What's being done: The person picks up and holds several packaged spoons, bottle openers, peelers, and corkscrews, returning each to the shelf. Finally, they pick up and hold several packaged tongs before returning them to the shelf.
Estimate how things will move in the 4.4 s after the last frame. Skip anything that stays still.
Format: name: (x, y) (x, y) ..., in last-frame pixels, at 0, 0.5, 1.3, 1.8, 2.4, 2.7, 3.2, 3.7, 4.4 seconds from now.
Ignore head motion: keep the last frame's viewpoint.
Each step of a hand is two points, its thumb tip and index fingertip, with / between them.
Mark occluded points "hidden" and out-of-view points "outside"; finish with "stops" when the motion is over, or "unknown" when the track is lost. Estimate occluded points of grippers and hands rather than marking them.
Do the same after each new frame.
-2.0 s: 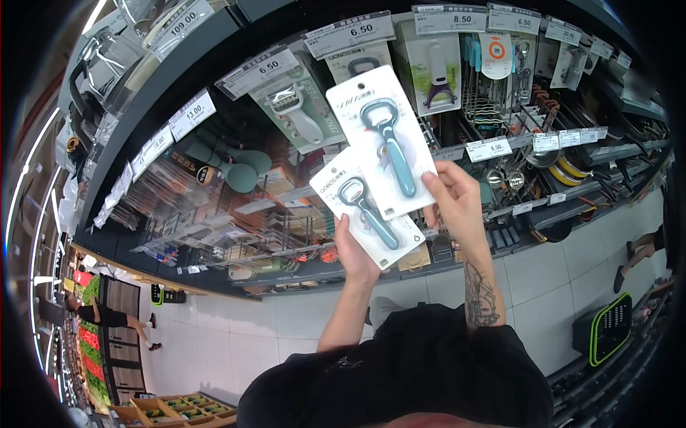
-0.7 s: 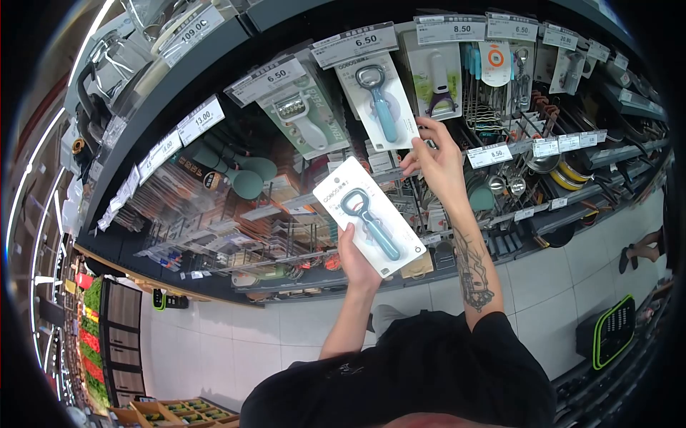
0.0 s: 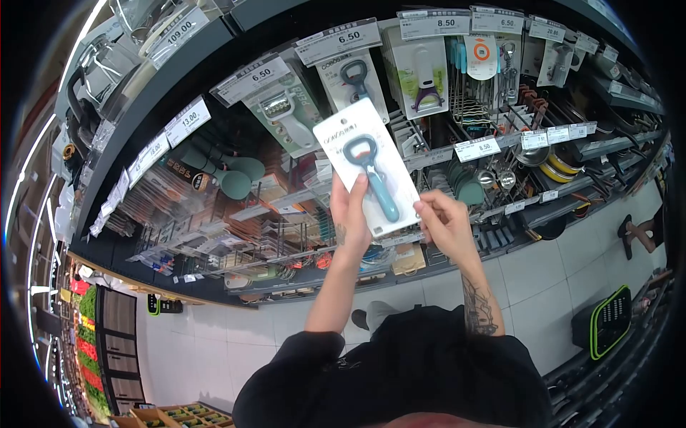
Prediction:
packaged blue bottle opener: (370, 169) (362, 113) (367, 107) (366, 111) (355, 97) stops
left hand: (361, 175)/(357, 157) (352, 128)/(348, 113) (357, 119)/(347, 103) (355, 125)/(343, 107) (351, 116)/(339, 106) (367, 172)/(351, 154) (361, 330)/(356, 330) (402, 274)/(402, 270) (431, 161)/(431, 141)
right hand: (418, 206)/(414, 207) (407, 152)/(401, 152) (410, 142)/(406, 143) (410, 148)/(405, 148) (426, 217)/(422, 211) (467, 261)/(465, 262) (477, 342)/(479, 344) (463, 223)/(461, 236) (439, 115)/(442, 86)

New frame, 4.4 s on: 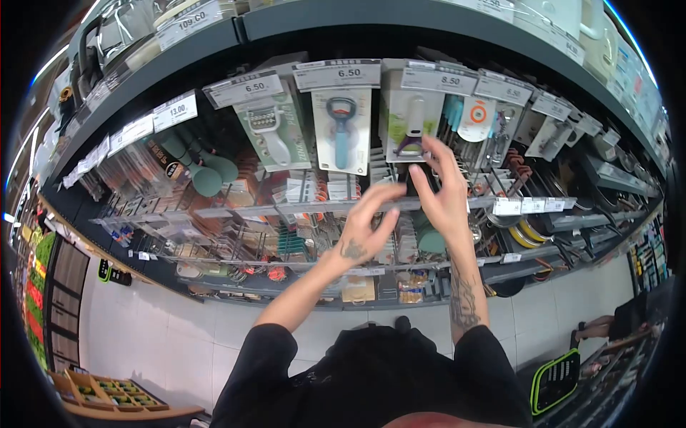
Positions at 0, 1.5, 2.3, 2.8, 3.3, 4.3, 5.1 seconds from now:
packaged purple peeler: (414, 123) (410, 124) (440, 162) (457, 194) (366, 275) (329, 327) hidden
packaged green peeler: hidden hidden hidden hidden hidden (399, 330) (399, 282)
left hand: (397, 212)/(402, 192) (404, 117)/(390, 96) (426, 151)/(402, 115) (441, 196)/(408, 136) (351, 280)/(384, 246) (313, 315)/(361, 301) unknown
right hand: (416, 169)/(428, 141) (424, 107)/(416, 106) (452, 150)/(446, 133) (467, 197)/(462, 166) (383, 300)/(431, 237) (384, 289)/(379, 264) (411, 304)/(405, 299)

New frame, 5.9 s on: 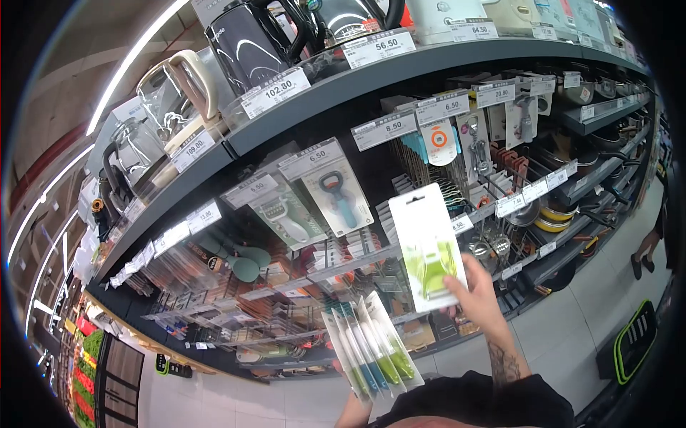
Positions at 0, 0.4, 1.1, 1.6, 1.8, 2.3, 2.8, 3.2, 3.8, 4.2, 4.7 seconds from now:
packaged purple peeler: hidden hidden hidden (365, 366) (366, 364) (357, 356) (346, 318) (353, 307) (326, 302) stops
packaged green peeler: (428, 248) (414, 201) (417, 187) (402, 193) (396, 187) (396, 178) (370, 165) stops
packaged green peeler: hidden hidden hidden (417, 354) (418, 353) (410, 338) (402, 290) (402, 256) (402, 203) (402, 194) (407, 192)
packaged green peeler: hidden hidden hidden (403, 357) (404, 356) (395, 341) (386, 297) (390, 275) (368, 281) (374, 280) (375, 281)
packaged blue peeler: hidden hidden hidden (393, 360) (393, 359) (384, 349) (375, 308) (381, 287) (354, 290) (361, 291) (361, 291)
packaged blue peeler: hidden hidden hidden (383, 362) (384, 361) (374, 352) (365, 313) (371, 296) (344, 295) (349, 296) (350, 297)
packaged green peeler: hidden hidden hidden (374, 365) (375, 363) (364, 355) (354, 316) (361, 302) (334, 299) (340, 300) (340, 301)
right hand: (445, 279)/(445, 265) (435, 226)/(428, 215) (445, 211)/(439, 197) (425, 209)/(419, 197) (415, 204)/(412, 197) (420, 207)/(420, 198) (434, 265)/(424, 255) (435, 297)/(430, 291) (442, 237)/(430, 239) (438, 225)/(425, 228) (444, 222)/(431, 226)

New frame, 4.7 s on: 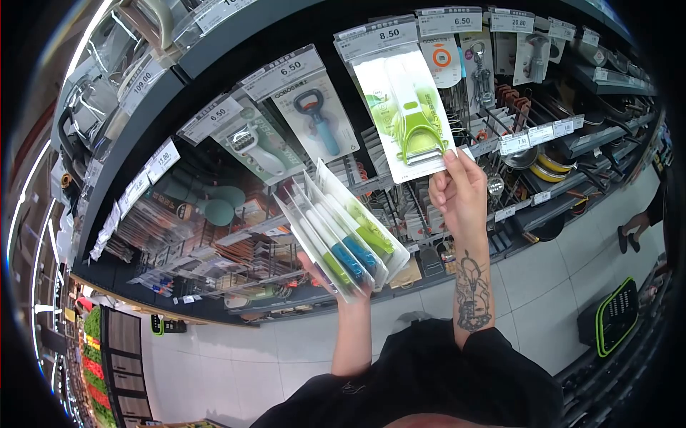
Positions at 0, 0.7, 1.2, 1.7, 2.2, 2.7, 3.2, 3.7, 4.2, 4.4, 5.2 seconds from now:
packaged purple peeler: (313, 247) (320, 247) (330, 251) (322, 251) (325, 248) (326, 247) (330, 250) (332, 248) stops
packaged green peeler: (405, 112) (394, 98) hidden hidden hidden hidden hidden hidden hidden hidden hidden
packaged green peeler: (364, 220) (373, 220) (374, 213) (379, 170) (400, 117) (388, 103) (366, 85) (366, 85) (366, 85) hidden hidden
packaged blue peeler: (347, 231) (356, 232) (359, 229) (352, 228) (359, 225) (359, 227) (362, 227) (362, 219) (394, 151) (407, 134) (399, 115)
packaged blue peeler: (334, 238) (342, 238) (347, 238) (340, 238) (345, 235) (345, 236) (349, 236) (352, 231) (355, 227) (360, 227) (361, 230)
packaged green peeler: (324, 243) (330, 244) (338, 244) (331, 245) (335, 242) (335, 242) (339, 243) (343, 238) (345, 236) (349, 236) (350, 239)
left hand: (299, 257)/(317, 219) (301, 257)/(326, 220) (306, 251)/(333, 218) (300, 252)/(324, 219) (304, 252)/(331, 219) (303, 253)/(327, 222) (306, 251)/(337, 218) (308, 251)/(334, 222) (309, 247)/(335, 216) (311, 247)/(337, 215) (312, 252)/(344, 215)
right hand: (451, 152)/(434, 155) (429, 138)/(433, 127) (413, 209)/(412, 203) (436, 208)/(425, 202) (444, 163)/(430, 153) (430, 143)/(424, 132) (406, 194)/(404, 184) (405, 264)/(395, 248) (459, 193)/(442, 188) (464, 181)/(446, 177) (448, 157)/(434, 153)

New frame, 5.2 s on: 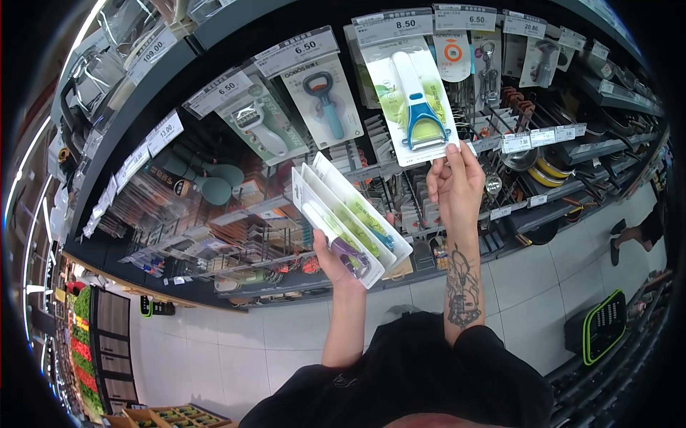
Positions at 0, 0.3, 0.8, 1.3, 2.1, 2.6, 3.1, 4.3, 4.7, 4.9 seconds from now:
packaged purple peeler: (337, 230) (337, 231) (344, 224) (342, 224) (343, 225) (344, 226) (346, 224) (354, 221) (361, 220) (361, 221)
packaged blue peeler: (411, 101) (399, 88) (384, 72) (384, 72) hidden hidden hidden hidden hidden hidden
packaged blue peeler: (363, 212) (364, 213) (365, 204) (393, 165) (400, 100) (382, 80) (382, 80) hidden hidden hidden
packaged green peeler: (350, 221) (351, 223) (356, 215) (359, 211) (360, 212) (361, 213) (359, 205) (410, 100) (405, 100) (401, 89)
left hand: (312, 232)/(346, 198) (314, 233)/(349, 199) (320, 226)/(352, 197) (322, 222)/(346, 194) unknown
right hand: (454, 147)/(440, 143) (436, 145)/(444, 121) (405, 231)/(390, 217) (444, 193)/(430, 194) (438, 138)/(424, 134) (432, 146)/(439, 141) (399, 251)/(390, 245) (449, 142)/(436, 135) (445, 141)/(434, 134) (446, 139)/(447, 126)

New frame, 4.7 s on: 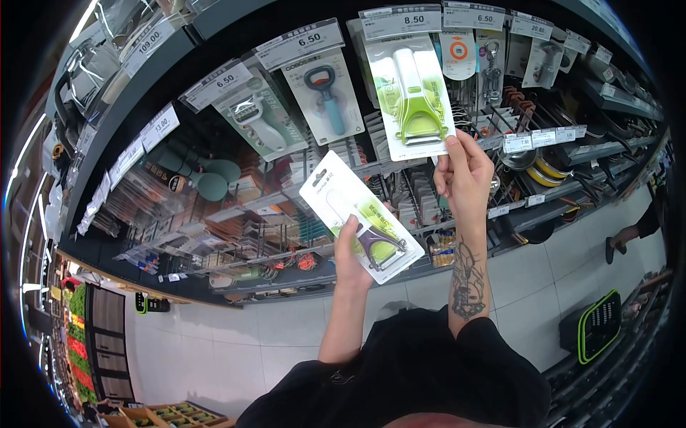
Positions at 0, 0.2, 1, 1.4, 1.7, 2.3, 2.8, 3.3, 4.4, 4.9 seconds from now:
packaged purple peeler: (361, 218) (361, 219) (397, 144) (407, 97) (405, 90) (399, 74) stops
packaged green peeler: (411, 96) (406, 85) (394, 55) hidden hidden hidden hidden hidden hidden hidden
bunch of packaged metal corkscrews: (491, 71) (491, 71) (491, 71) (491, 71) (491, 71) (491, 71) (491, 71) (491, 71) (505, 79) (533, 90)
left hand: (351, 217)/(367, 200) (351, 217)/(368, 201) (403, 164)/(395, 146) (417, 112)/(409, 99) (414, 100)/(407, 93) (407, 144)/(385, 113) (418, 291)/(420, 286) (489, 222)/(490, 212) (521, 105)/(497, 81) (540, 109)/(496, 81)
right hand: (450, 139)/(438, 132) (451, 137)/(452, 124) (432, 200)/(426, 198) (443, 148)/(433, 144) (444, 135)/(442, 125) (452, 188)/(455, 185) (509, 140)/(506, 129) (495, 55)/(495, 44) (491, 46)/(482, 42) (519, 54)/(506, 52)

